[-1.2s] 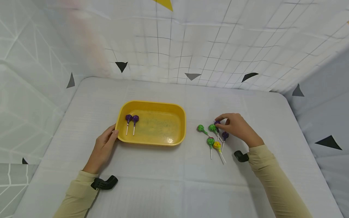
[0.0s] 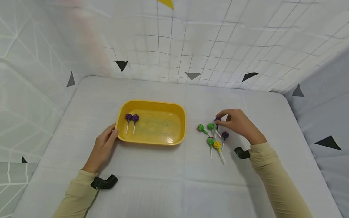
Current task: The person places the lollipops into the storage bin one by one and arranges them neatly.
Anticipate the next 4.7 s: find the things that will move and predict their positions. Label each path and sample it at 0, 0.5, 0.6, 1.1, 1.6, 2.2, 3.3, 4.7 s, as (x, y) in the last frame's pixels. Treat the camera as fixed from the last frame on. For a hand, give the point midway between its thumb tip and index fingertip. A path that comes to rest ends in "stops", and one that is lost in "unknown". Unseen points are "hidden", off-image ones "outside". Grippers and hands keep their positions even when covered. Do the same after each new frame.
purple lollipop: (218, 124) (213, 123) (213, 123) (208, 120) (202, 118) (194, 118) (176, 117) (156, 116)
right hand: (219, 121) (216, 120) (215, 120) (211, 117) (204, 115) (197, 114) (177, 115) (157, 113)

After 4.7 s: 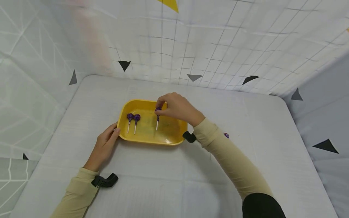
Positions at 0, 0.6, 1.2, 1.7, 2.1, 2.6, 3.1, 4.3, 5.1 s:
purple lollipop: (158, 116) (150, 118) (146, 119) (144, 122) stops
right hand: (159, 113) (151, 115) (147, 116) (145, 119) (144, 119) (144, 118) (144, 118) (149, 113) (157, 112)

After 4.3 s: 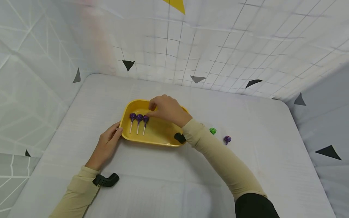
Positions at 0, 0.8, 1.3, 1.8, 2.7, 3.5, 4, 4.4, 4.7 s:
right hand: (152, 114) (160, 113) (168, 112) (181, 113) (200, 119) (221, 129) (229, 134) (230, 138) (230, 141)

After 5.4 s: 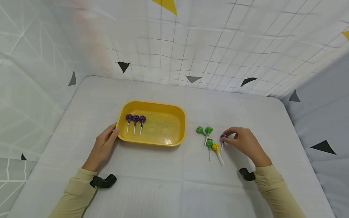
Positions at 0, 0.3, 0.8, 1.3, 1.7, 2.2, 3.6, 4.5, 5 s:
purple lollipop: (223, 140) (223, 140) (222, 137) (221, 133) (216, 130) (206, 127) (184, 121) (171, 122) (164, 122)
right hand: (226, 139) (226, 138) (226, 134) (224, 131) (219, 127) (210, 124) (186, 118) (173, 119) (167, 119)

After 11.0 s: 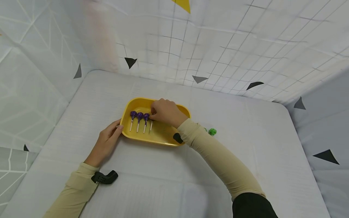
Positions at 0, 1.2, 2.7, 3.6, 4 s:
right hand: (155, 117) (160, 115) (187, 117) (203, 127) (205, 132)

